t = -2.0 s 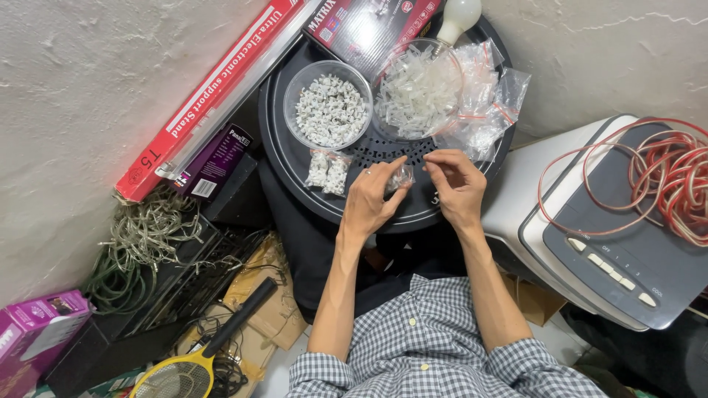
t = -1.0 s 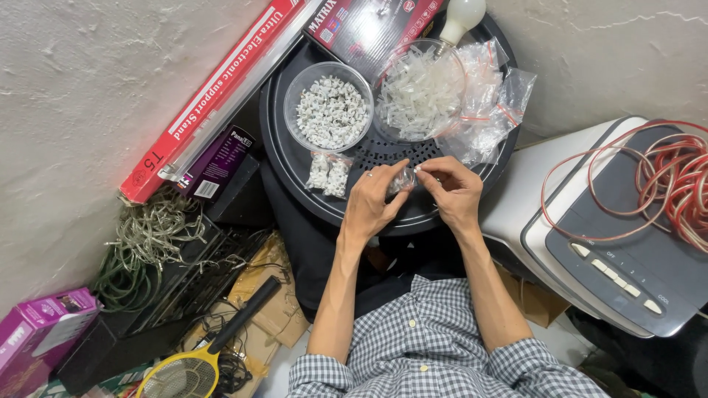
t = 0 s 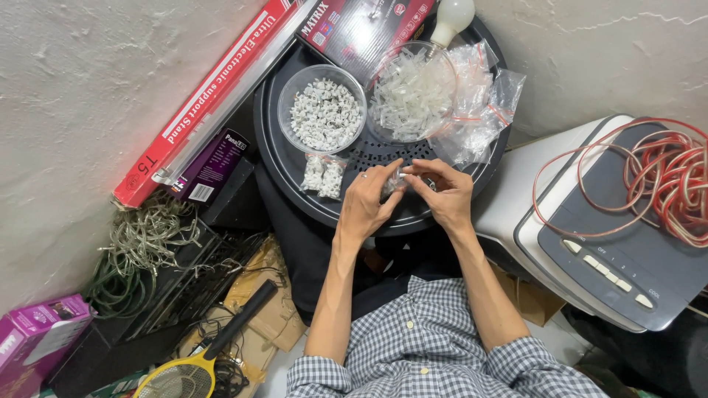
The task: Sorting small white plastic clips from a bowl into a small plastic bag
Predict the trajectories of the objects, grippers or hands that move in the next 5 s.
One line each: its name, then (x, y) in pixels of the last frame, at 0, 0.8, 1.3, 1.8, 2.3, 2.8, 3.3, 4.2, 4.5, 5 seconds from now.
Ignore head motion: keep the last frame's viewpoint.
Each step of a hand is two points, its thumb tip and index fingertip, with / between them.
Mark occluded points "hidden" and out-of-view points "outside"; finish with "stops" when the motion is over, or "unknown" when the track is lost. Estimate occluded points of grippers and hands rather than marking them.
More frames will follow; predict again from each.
left hand: (404, 188)/(402, 162) (408, 186)/(394, 146) (407, 185)/(399, 156) (407, 189)/(405, 160) (407, 187)/(403, 159) (403, 186)/(401, 160) (402, 186)/(399, 153) (402, 186)/(402, 161) (392, 192)/(398, 156) (388, 181)/(382, 148)
right hand: (403, 177)/(411, 160) (414, 163)/(423, 147) (414, 166)/(420, 158) (405, 171)/(406, 169) (426, 162)/(406, 167) (406, 172)/(393, 175) (410, 168)/(404, 164) (406, 170)/(403, 164) (399, 175)/(396, 176) (400, 177)/(400, 169)

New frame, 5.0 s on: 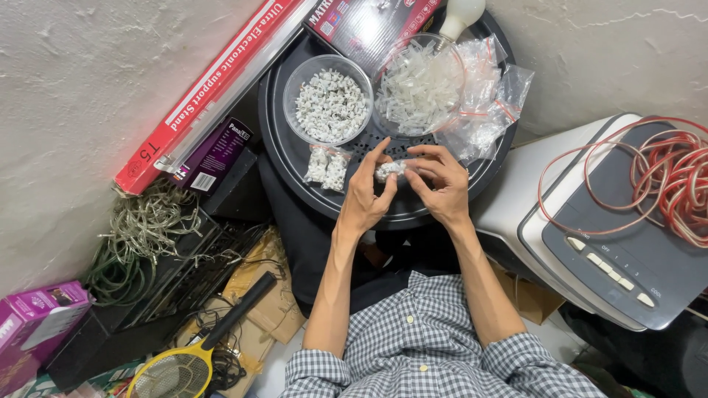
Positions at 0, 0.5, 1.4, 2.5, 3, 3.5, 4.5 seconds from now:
left hand: (393, 174)/(388, 141) (396, 182)/(397, 144) (405, 181)/(402, 148) (406, 182)/(405, 150) (409, 182)/(403, 149) (412, 181)/(405, 152) (412, 181)/(402, 147)
right hand: (405, 171)/(405, 162) (399, 174)/(397, 167) (405, 172)/(400, 170) (401, 172)/(391, 173) (406, 179)/(390, 169) (435, 184)/(438, 165) (446, 164)/(450, 155)

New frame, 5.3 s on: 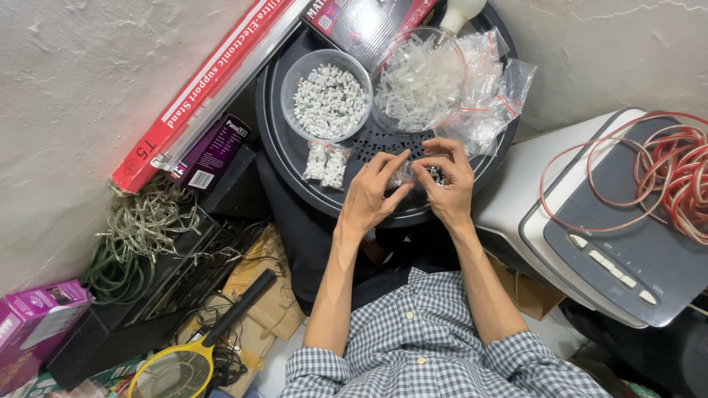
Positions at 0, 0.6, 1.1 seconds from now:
right hand: (412, 162)/(415, 158) (436, 163)/(438, 151) (432, 168)/(433, 155)

